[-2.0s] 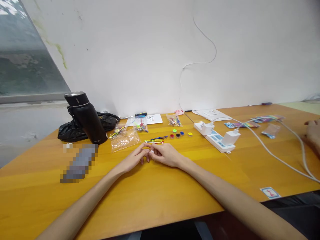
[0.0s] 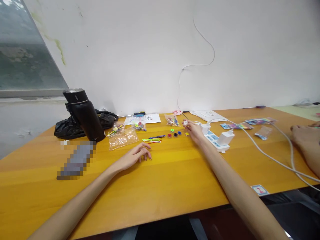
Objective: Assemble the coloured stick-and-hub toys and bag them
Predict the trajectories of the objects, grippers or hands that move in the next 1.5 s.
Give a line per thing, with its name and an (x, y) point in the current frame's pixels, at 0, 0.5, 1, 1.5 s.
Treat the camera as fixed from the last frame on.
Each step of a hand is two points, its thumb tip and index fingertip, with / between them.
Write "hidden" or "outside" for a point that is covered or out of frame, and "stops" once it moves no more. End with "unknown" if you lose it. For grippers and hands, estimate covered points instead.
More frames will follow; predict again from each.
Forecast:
small white plastic hub: (186, 123) (187, 121) (183, 131) (183, 130)
right hand: (186, 123)/(183, 121) (186, 121)/(187, 119) (183, 131)/(182, 131) (184, 131)/(181, 129)

